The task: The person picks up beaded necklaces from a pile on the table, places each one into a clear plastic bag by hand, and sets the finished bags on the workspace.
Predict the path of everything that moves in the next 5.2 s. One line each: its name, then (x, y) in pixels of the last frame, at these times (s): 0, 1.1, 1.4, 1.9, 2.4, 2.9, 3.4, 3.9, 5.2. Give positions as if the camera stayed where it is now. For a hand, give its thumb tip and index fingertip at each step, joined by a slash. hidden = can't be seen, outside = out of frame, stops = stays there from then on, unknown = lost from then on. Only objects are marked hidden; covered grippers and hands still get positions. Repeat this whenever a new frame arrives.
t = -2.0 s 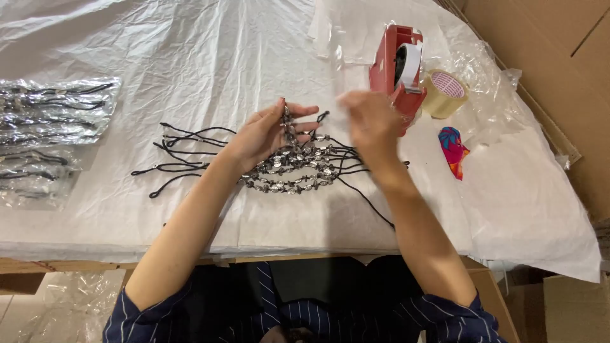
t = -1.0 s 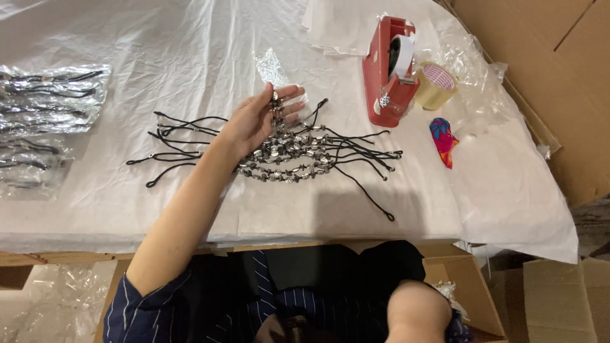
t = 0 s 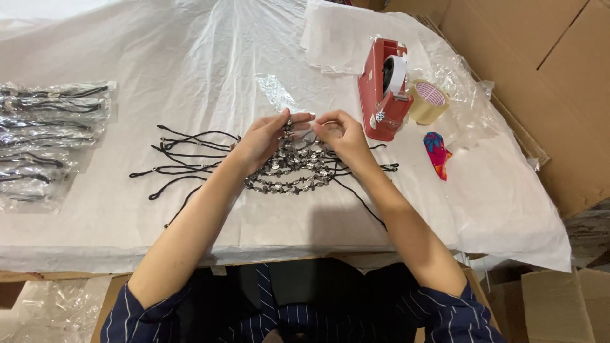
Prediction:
silver beaded necklace with black cord: (288, 136) (286, 133) (303, 135) (343, 112) (311, 124) (302, 133) (304, 132) (310, 126) (302, 134)
clear plastic bag: (285, 105) (298, 102) (302, 101) (276, 92) (279, 92) (263, 94) (265, 94) (267, 90) (271, 90)
left hand: (292, 108)/(312, 117) (285, 102)/(306, 105) (307, 115)/(322, 118) (288, 110)/(281, 85) (303, 121)/(287, 92) (291, 109)/(271, 96) (293, 108)/(280, 97) (292, 105)/(283, 96) (292, 106)/(284, 89)
right hand: (311, 128)/(317, 118) (296, 136)/(295, 125) (306, 129)/(300, 126) (345, 104)/(340, 105) (312, 123)/(309, 120) (305, 134)/(301, 132) (308, 130)/(305, 129) (314, 123)/(310, 122) (305, 134)/(304, 136)

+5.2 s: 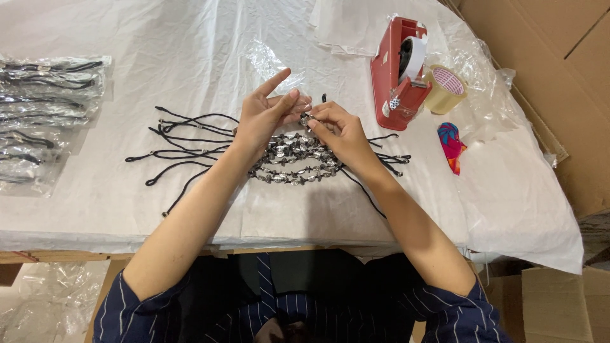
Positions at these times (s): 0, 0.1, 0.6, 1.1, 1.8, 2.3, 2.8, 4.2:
clear plastic bag: (274, 72) (275, 73) (278, 75) (278, 77) (279, 78) (281, 77) (286, 74) (288, 75)
left hand: (297, 91)/(289, 72) (297, 91)/(289, 70) (300, 92)/(293, 72) (303, 96)/(291, 76) (305, 95)/(296, 78) (305, 94)/(296, 78) (303, 91)/(298, 77) (311, 105)/(301, 75)

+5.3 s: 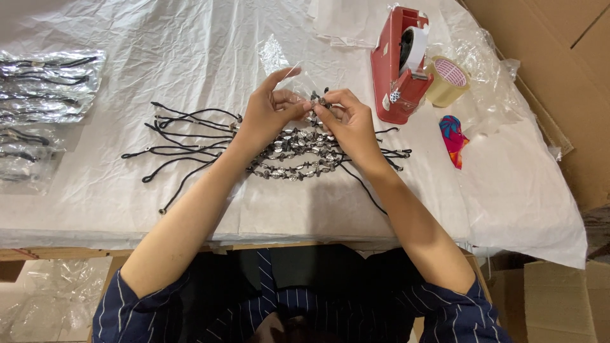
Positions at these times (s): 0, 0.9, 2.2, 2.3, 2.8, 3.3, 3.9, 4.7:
silver beaded necklace with black cord: (317, 106) (318, 106) (316, 103) (316, 104) (325, 95) (320, 105) (311, 104) (323, 94)
clear plastic bag: (284, 70) (283, 69) (284, 70) (285, 69) (303, 71) (252, 66) (236, 65) (256, 74)
left hand: (314, 108)/(300, 69) (312, 111)/(296, 67) (316, 118)/(300, 70) (317, 121)/(302, 70) (309, 93)/(323, 95) (314, 109)/(291, 56) (304, 97)/(289, 62) (313, 104)/(292, 66)
right hand: (317, 107)/(319, 103) (327, 99)/(332, 94) (323, 104)/(327, 89) (323, 106)/(322, 94) (330, 100)/(332, 88) (320, 106)/(323, 99) (309, 115)/(316, 103) (327, 100)/(334, 95)

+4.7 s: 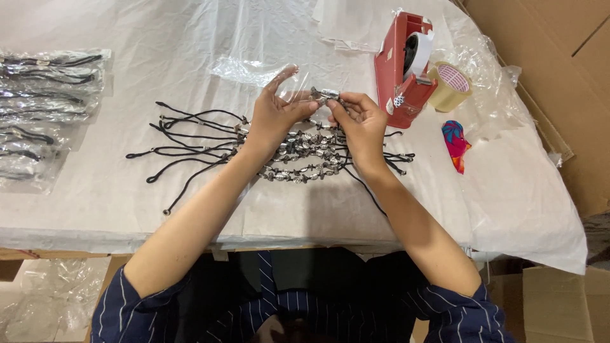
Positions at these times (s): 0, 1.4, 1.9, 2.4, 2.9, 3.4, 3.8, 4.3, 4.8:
silver beaded necklace with black cord: (327, 97) (314, 99) (320, 99) (323, 103) (310, 100) (314, 103) (311, 106) (315, 105) (318, 108)
clear plastic bag: (261, 76) (256, 78) (258, 77) (259, 76) (246, 79) (254, 80) (266, 80) (260, 80) (259, 79)
left hand: (317, 107)/(296, 69) (314, 112)/(293, 71) (317, 113)/(299, 69) (317, 104)/(301, 73) (300, 94)/(297, 76) (311, 104)/(312, 90) (314, 103)/(316, 95) (309, 95)/(313, 94) (311, 99)/(315, 99)
right hand: (330, 103)/(338, 98) (322, 112)/(327, 104) (328, 107)/(334, 100) (332, 102)/(338, 96) (320, 111)/(317, 99) (327, 112)/(314, 90) (322, 114)/(309, 96) (327, 108)/(320, 95) (316, 118)/(318, 105)

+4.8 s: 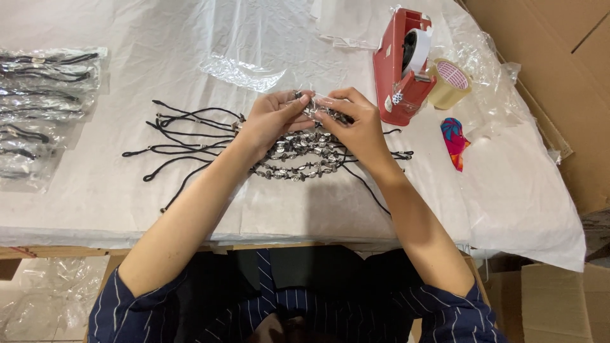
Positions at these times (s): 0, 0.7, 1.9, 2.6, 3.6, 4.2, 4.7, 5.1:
silver beaded necklace with black cord: (316, 107) (314, 99) (296, 84) (347, 86) outside outside outside outside
clear plastic bag: (256, 77) (250, 75) (230, 75) (281, 91) (346, 14) (359, 24) outside outside
left hand: (309, 98)/(313, 97) (304, 96)/(306, 88) (289, 82)/(283, 77) (345, 121)/(337, 89) outside/(345, 7) (372, 6)/(378, 7) outside outside
right hand: (315, 117)/(316, 103) (315, 110)/(315, 90) (325, 105)/(325, 104) (359, 79)/(352, 79) outside outside outside outside

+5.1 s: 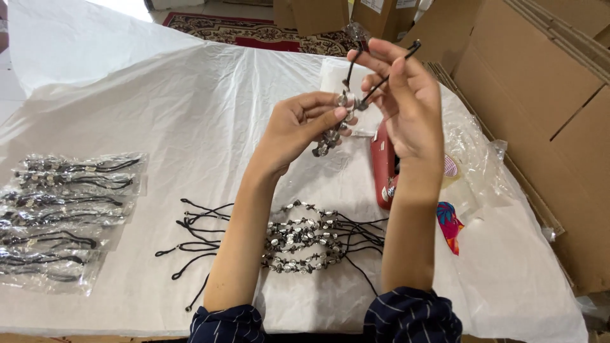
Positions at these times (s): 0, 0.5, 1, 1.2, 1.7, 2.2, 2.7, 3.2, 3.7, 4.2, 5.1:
silver beaded necklace with black cord: (343, 112) (334, 125) (341, 142) (331, 134) (333, 143) (316, 135) (339, 145) (324, 121) (355, 113) (352, 121) (345, 160)
clear plastic bag: (329, 141) (311, 149) (319, 161) (311, 156) (309, 159) (293, 156) (316, 164) (317, 145) (353, 120) (350, 132) (337, 173)
left hand: (345, 115)/(351, 102) (332, 126)/(337, 117) (348, 132)/(351, 120) (338, 118)/(341, 106) (343, 131)/(347, 118) (325, 122)/(327, 110) (351, 135)/(354, 120) (328, 95)/(328, 81) (355, 132)/(351, 100) (353, 123)/(353, 98) (362, 142)/(365, 131)
right hand: (394, 64)/(372, 47) (368, 82)/(385, 79) (360, 100)/(369, 96) (383, 107)/(380, 90) (413, 96)/(398, 108) (421, 97)/(418, 95) (427, 79)/(431, 80) (347, 117)/(349, 100) (386, 80)/(386, 81) (372, 86)/(375, 91) (385, 100)/(378, 98)

